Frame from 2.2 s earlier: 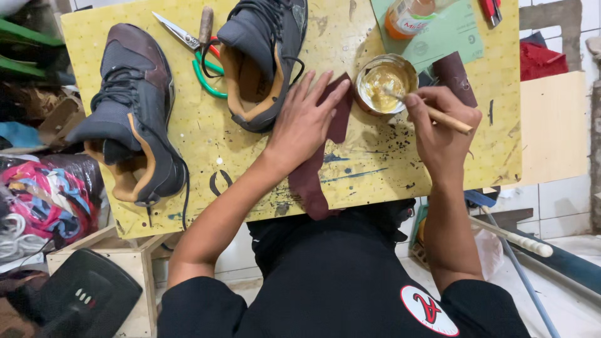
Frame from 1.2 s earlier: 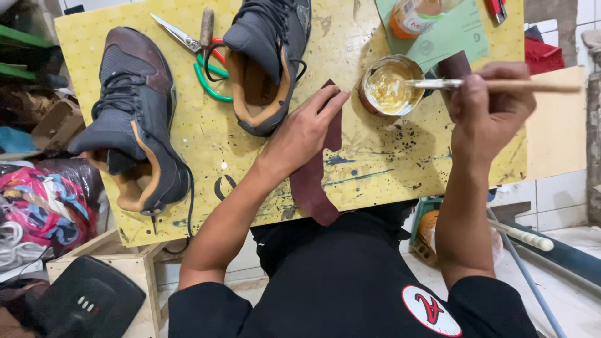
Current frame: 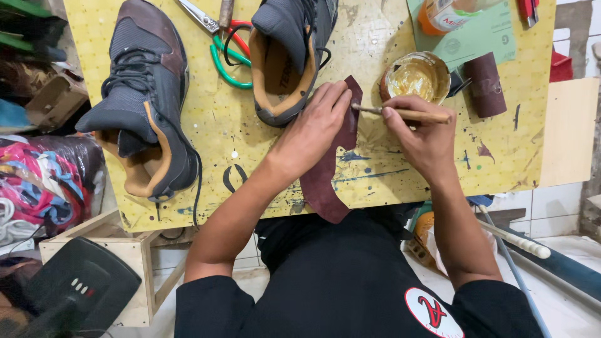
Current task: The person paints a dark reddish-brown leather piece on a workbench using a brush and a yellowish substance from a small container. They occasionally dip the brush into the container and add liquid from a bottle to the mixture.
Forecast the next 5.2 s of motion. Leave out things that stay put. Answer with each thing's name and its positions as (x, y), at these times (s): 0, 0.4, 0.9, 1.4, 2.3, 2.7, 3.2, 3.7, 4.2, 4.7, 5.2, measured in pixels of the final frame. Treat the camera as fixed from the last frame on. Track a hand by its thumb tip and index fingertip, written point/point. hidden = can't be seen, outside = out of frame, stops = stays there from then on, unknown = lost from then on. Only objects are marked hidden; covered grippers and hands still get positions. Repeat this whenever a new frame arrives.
wooden-handled brush: (402, 114) (406, 118) (403, 105) (400, 117) (397, 130) (463, 103) (469, 106) (403, 140) (405, 145) (405, 110) (471, 111)
left hand: (340, 109)/(356, 93) (340, 111)/(354, 95) (333, 110)/(356, 86) (325, 113)/(351, 73) (327, 113)/(353, 74) (319, 118)/(352, 87) (319, 120)/(348, 92) (324, 115)/(343, 92) (319, 116)/(343, 89) stops
right hand: (382, 107)/(381, 106) (385, 111)/(387, 112) (386, 102)/(384, 100) (378, 114)/(379, 113) (378, 125)/(376, 124) (442, 96)/(435, 96) (451, 101)/(441, 99) (386, 132)/(385, 131) (384, 138)/(383, 143) (385, 107)/(388, 97) (453, 90)/(449, 94)

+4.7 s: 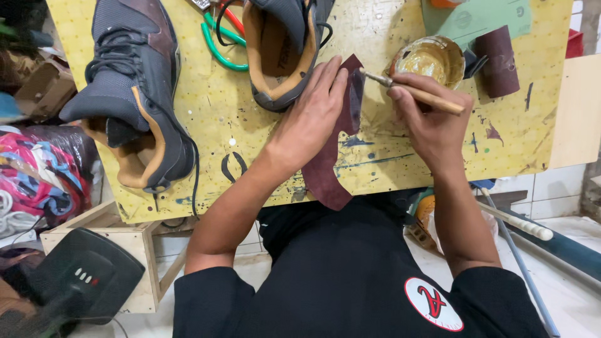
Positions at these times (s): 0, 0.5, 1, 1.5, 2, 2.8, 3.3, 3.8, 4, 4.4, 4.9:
wooden-handled brush: (412, 91) (483, 90) (467, 105) (488, 95) (401, 138) (412, 142) (404, 139) (419, 143) (508, 92) (493, 74) (508, 63)
maroon sandpaper roll: (497, 62) (507, 52) (548, 41) stops
left hand: (312, 101)/(344, 67) (317, 100)/(344, 69) (325, 101)/(343, 70) (322, 101)/(344, 71) (314, 102)/(344, 68) (315, 101)/(345, 68) (319, 100)/(344, 69) (316, 101)/(344, 69) (321, 102)/(340, 92) stops
right hand: (391, 88)/(393, 76) (465, 67)/(460, 72) (458, 88)/(452, 90) (479, 72)/(472, 80) (382, 130)/(381, 131) (391, 132)/(390, 139) (387, 129)/(386, 136) (398, 134)/(395, 139) (481, 87)/(489, 82) (465, 75)/(466, 66) (476, 60)/(485, 54)

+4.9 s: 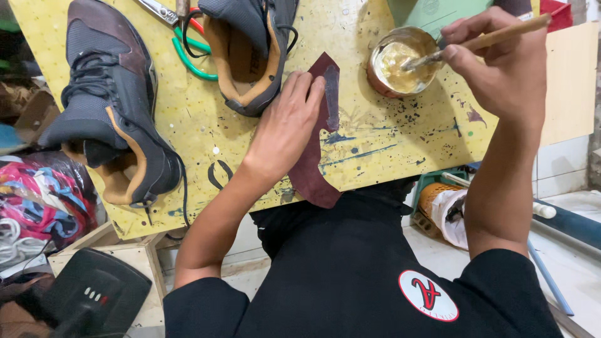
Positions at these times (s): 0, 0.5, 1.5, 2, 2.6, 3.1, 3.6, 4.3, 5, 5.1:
wooden-handled brush: (474, 44) (496, 31) (381, 112) (451, 86) outside (502, 65) outside (578, 49) (563, 54) (563, 54)
plastic bottle of orange liquid: outside outside outside outside (417, 30) (355, 143) (347, 102) (337, 91) stops
blue bottle cap: hidden hidden hidden hidden outside (481, 113) (552, 41) (526, 55) (514, 57) (513, 57)
left hand: (299, 103)/(316, 88) (283, 120)/(312, 93) (302, 120)/(305, 76) (323, 121)/(335, 85) (424, 39)/outside (402, 178)/(428, 115) (368, 131)/(362, 88) (353, 121)/(345, 85) (351, 118)/(343, 76) (351, 118)/(342, 76)
right hand: (443, 45)/(451, 38) (477, 17)/(476, 20) (359, 108)/(358, 109) unknown

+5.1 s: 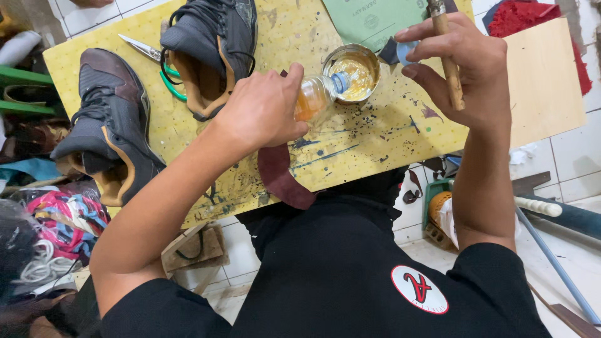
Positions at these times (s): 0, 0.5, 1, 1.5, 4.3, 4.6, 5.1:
wooden-handled brush: (446, 45) (444, 43) (448, 44) (449, 44) (381, 92) (423, 71) (431, 69)
reddish-brown leather piece: (273, 158) (273, 158) (273, 158) (273, 158) (273, 158) (274, 134) (283, 127)
plastic bottle of orange liquid: (296, 101) (296, 101) (299, 99) (302, 98) (322, 15) stops
left hand: (300, 122)/(288, 87) (299, 123)/(288, 80) (299, 120)/(290, 81) (303, 119)/(292, 84) (321, 3)/outside (292, 138)/(290, 123) (282, 150)/(279, 124)
right hand: (399, 65)/(412, 61) (398, 62)/(412, 58) (402, 60)/(415, 54) (401, 62)/(415, 55) (378, 79)/(375, 84) (418, 63)/(409, 69) (440, 66)/(432, 78)

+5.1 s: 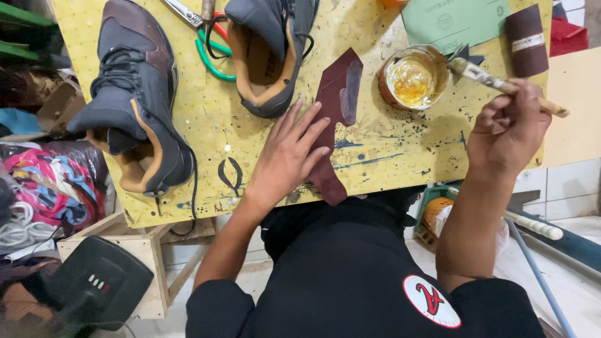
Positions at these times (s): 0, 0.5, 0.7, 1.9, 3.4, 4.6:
wooden-handled brush: (507, 88) (410, 131) (383, 127) (378, 125) (447, 97) (389, 124)
left hand: (327, 149)/(328, 121) (324, 152)/(321, 112) (326, 154)/(321, 111) (326, 151)/(321, 109) (321, 143)/(321, 108) (318, 140)/(321, 108)
right hand: (519, 87)/(505, 97) (408, 127)/(404, 119) (372, 127)/(372, 117) (369, 129)/(367, 119) (436, 92)/(431, 86) (378, 125)/(375, 117)

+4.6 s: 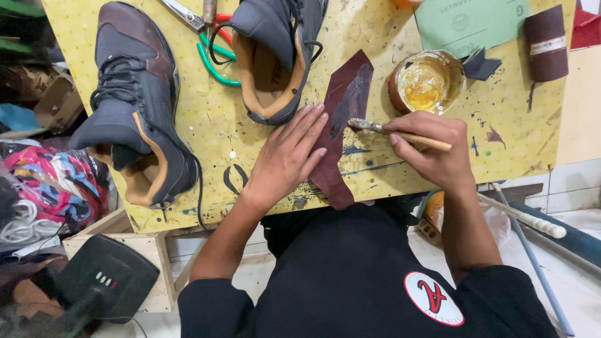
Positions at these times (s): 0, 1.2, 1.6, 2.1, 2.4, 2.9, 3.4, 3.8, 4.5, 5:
wooden-handled brush: (400, 134) (419, 136) (421, 136) (422, 137) (416, 132) (407, 136) (410, 104) (396, 122) (415, 133) (439, 129)
right hand: (388, 135)/(386, 126) (401, 132)/(397, 124) (403, 132)/(399, 124) (405, 127)/(402, 129) (404, 126)/(399, 117) (394, 126)/(390, 121) (397, 101)/(391, 91) (386, 112)/(382, 107) (395, 127)/(393, 123) (425, 118)/(417, 119)

